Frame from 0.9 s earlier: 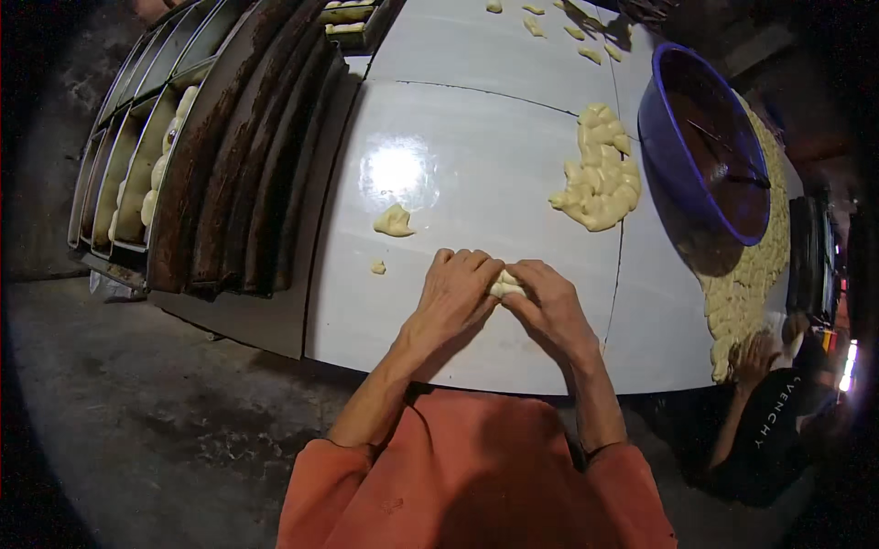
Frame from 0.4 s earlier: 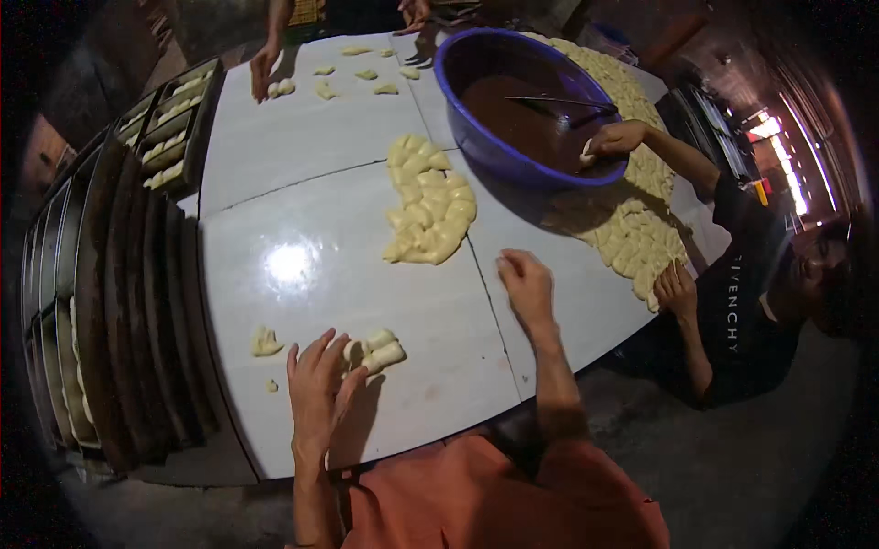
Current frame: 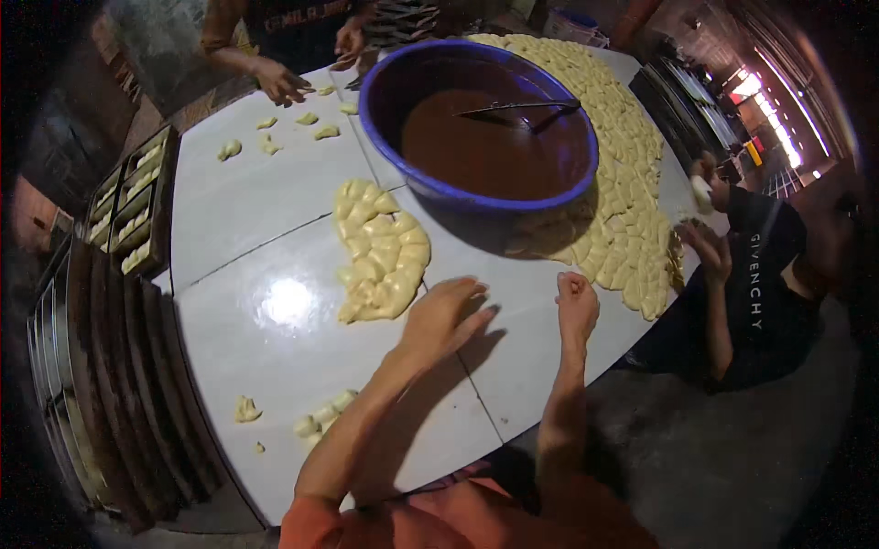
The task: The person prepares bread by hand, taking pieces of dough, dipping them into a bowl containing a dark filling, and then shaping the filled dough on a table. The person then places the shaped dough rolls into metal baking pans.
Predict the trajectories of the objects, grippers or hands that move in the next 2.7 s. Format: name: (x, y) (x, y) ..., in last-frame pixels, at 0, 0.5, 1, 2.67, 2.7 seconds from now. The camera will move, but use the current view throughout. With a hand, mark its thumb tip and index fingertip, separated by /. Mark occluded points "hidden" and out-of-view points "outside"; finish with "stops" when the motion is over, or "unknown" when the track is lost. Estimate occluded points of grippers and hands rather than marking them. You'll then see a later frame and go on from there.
clump of dough pieces: (538, 239) (552, 235) (482, 310) (258, 306) (259, 304)
left hand: (487, 314)/(479, 285) (546, 244)/(542, 252) (482, 288)/(471, 272) (259, 312)/(248, 291) (259, 312)/(247, 291)
right hand: (560, 274)/(561, 278) (544, 260)/(551, 255) (500, 321)/(504, 306) (336, 361)/(346, 337) (340, 361)/(350, 336)

